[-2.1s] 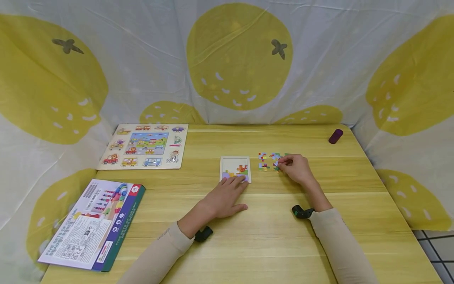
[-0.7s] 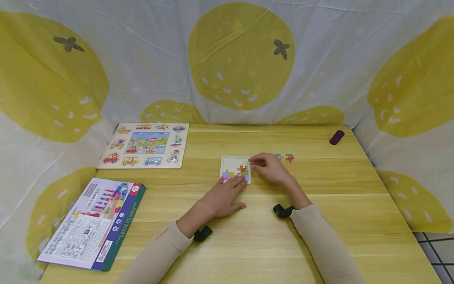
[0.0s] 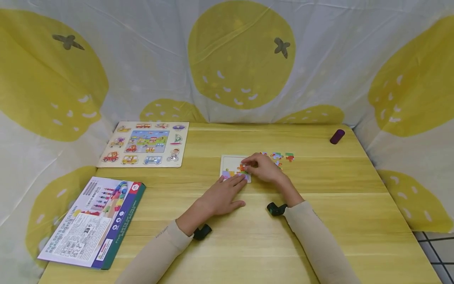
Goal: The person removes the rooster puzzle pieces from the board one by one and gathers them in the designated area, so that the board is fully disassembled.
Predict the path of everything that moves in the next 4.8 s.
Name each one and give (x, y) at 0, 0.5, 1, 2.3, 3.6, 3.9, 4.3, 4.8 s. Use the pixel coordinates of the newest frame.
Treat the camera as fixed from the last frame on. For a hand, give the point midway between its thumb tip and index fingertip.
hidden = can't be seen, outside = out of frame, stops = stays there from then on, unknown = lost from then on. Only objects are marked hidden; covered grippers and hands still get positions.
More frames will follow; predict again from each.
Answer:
red-orange puzzle piece: (243, 168) (242, 168) (242, 169) (246, 166) (291, 164) stops
right hand: (238, 166) (238, 167) (239, 167) (242, 165) (290, 164) stops

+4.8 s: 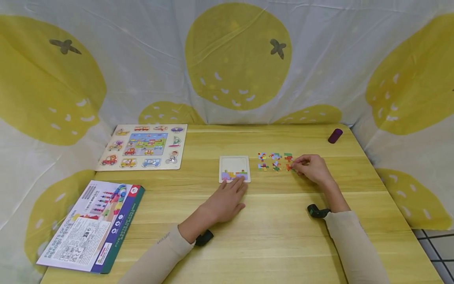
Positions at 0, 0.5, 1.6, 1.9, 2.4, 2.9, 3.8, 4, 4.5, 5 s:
purple corner puzzle piece: (225, 175) (225, 175) (225, 175) (225, 175) (225, 173) (225, 173) (225, 172) (229, 168) (246, 168) (264, 178)
right hand: (289, 165) (265, 164) (225, 168) (223, 169) (222, 169) (222, 168) (223, 168) (225, 165) (243, 165) (262, 175)

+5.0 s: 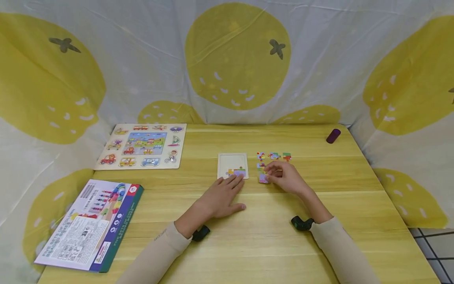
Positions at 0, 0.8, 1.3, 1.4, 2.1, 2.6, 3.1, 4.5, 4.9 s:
right hand: (261, 175) (259, 178) (258, 174) (255, 172) (234, 166) (228, 168) (227, 168) (226, 167) (234, 164)

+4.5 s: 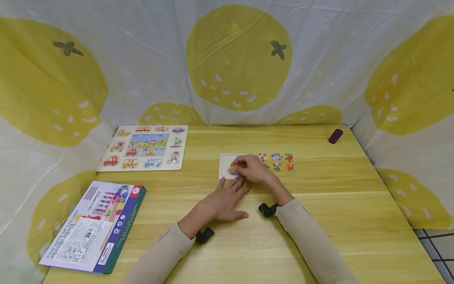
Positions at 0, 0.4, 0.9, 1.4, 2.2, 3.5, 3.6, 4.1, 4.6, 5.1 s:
purple and yellow puzzle piece: (233, 169) (240, 167) (263, 168) (278, 178) (277, 181) hidden hidden hidden hidden hidden
right hand: (228, 168) (236, 165) (258, 169) (275, 176) (277, 180) (244, 166) (242, 166) (235, 166) stops

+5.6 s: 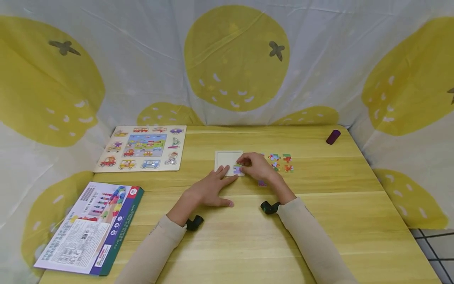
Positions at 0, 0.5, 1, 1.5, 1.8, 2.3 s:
purple and green puzzle piece: (238, 170) (238, 169) (244, 167) (262, 167) (278, 171) (289, 181)
right hand: (234, 166) (234, 167) (240, 163) (258, 164) (273, 170) (289, 178)

